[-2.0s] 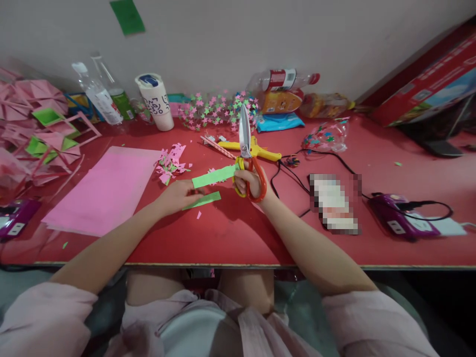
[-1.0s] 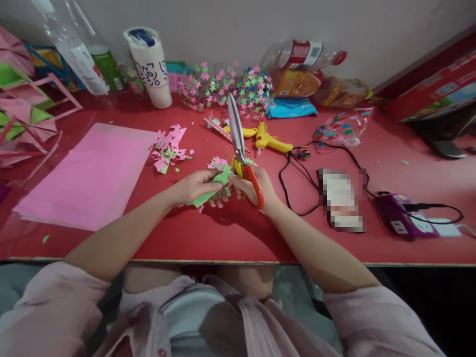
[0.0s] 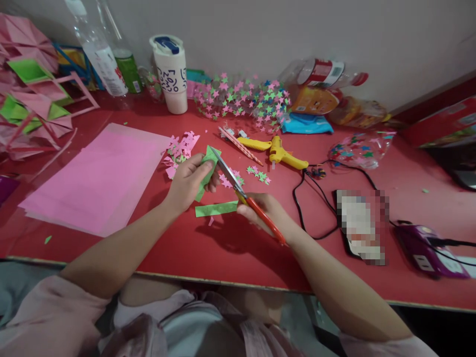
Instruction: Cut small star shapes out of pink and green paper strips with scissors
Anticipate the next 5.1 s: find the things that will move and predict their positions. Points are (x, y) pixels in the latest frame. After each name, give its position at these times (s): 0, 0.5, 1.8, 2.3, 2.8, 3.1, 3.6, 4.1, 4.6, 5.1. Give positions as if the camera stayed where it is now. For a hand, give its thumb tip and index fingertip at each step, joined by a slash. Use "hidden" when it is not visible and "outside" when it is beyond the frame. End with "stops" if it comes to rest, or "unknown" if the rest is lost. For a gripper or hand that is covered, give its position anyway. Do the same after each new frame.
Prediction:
scissors with red and yellow handles: (245, 196) (244, 197) (244, 196) (242, 198) (239, 201) (238, 201) (239, 199) (241, 198) (251, 187) (283, 171)
green paper strip with drawn stars: (207, 173) (207, 173) (206, 174) (214, 180) (219, 180) (220, 180) (219, 180) (203, 177) (211, 194) (229, 182)
left hand: (214, 161)/(215, 170) (216, 160)/(216, 171) (213, 155)/(214, 171) (212, 160)/(205, 170) (212, 161)/(205, 173) (214, 161)/(205, 173) (213, 160)/(205, 172) (208, 155)/(201, 163) (230, 182)/(225, 184) (217, 163)/(222, 176)
right hand: (230, 209)/(250, 214) (231, 206)/(244, 216) (232, 203)/(246, 213) (232, 203)/(237, 218) (227, 203)/(234, 221) (227, 203)/(234, 220) (228, 203)/(237, 219) (228, 204)/(241, 217) (236, 193)/(244, 203) (257, 185)/(261, 190)

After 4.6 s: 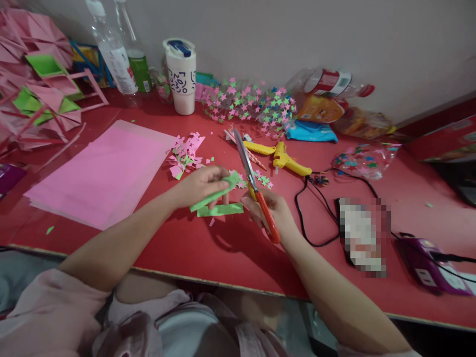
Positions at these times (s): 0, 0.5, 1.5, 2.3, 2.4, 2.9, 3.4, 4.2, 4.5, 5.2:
scissors with red and yellow handles: (254, 189) (287, 176) (247, 197) (244, 201) stops
green paper strip with drawn stars: (214, 194) (233, 183) (184, 145) stops
left hand: (234, 183)/(228, 185) (222, 164)/(226, 177) (211, 156)/(211, 168) stops
right hand: (239, 194)/(247, 206) (261, 188)/(265, 193) (234, 208)/(243, 213) (232, 208)/(242, 220) (232, 207)/(241, 221) (231, 211)/(239, 220) (232, 210)/(239, 220) (232, 206)/(242, 219) stops

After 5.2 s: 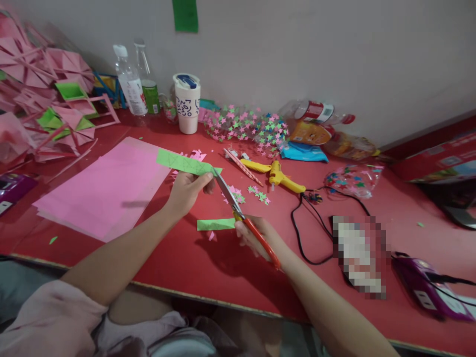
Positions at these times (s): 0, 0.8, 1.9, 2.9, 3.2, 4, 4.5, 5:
green paper strip with drawn stars: (187, 164) (194, 188) (198, 191) (187, 161) (190, 148) (205, 143) stops
left hand: (211, 173)/(213, 186) (216, 171)/(218, 194) (214, 175)/(218, 197) (210, 168)/(209, 174) (209, 165)/(206, 170) (212, 168)/(209, 174) stops
right hand: (230, 221)/(240, 234) (235, 220)/(233, 236) (226, 219)/(230, 237) (226, 217)/(237, 233) (228, 217)/(238, 233) (228, 225)/(240, 236) stops

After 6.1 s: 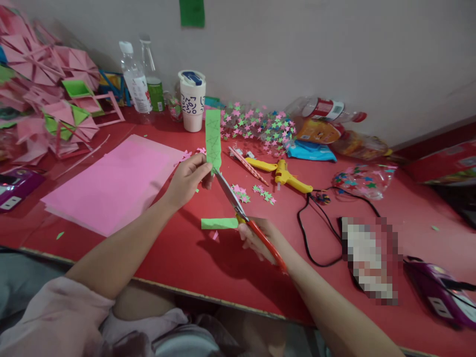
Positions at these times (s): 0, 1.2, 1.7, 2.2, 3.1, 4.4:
green paper strip with drawn stars: (213, 140) (205, 142) (212, 142) (214, 144) (211, 143) (197, 156)
left hand: (212, 163)/(208, 173) (214, 166)/(214, 172) (217, 172)/(212, 177) (216, 173)/(210, 179) (217, 172)/(212, 177) (221, 174)/(219, 185)

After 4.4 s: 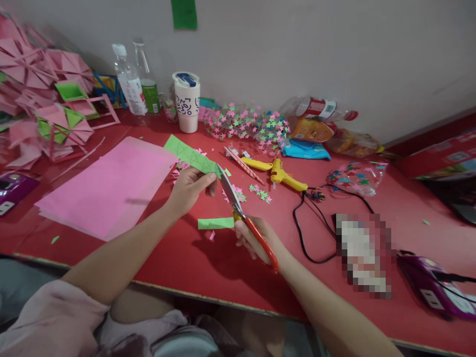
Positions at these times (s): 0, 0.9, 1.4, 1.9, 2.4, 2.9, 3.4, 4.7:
green paper strip with drawn stars: (192, 157) (209, 139) (229, 143) (229, 141) (238, 152) (238, 157) (237, 157) (239, 161)
left hand: (216, 174)/(214, 185) (214, 169)/(212, 175) (208, 165)/(207, 173) (211, 167)/(208, 175) (210, 167)/(209, 177) stops

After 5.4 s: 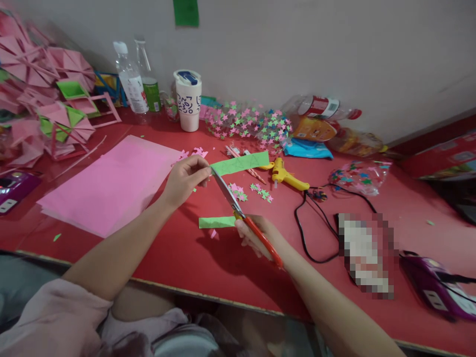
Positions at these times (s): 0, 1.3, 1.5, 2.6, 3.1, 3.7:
green paper strip with drawn stars: (240, 164) (219, 143) (222, 143) (241, 164) (229, 182) (229, 186)

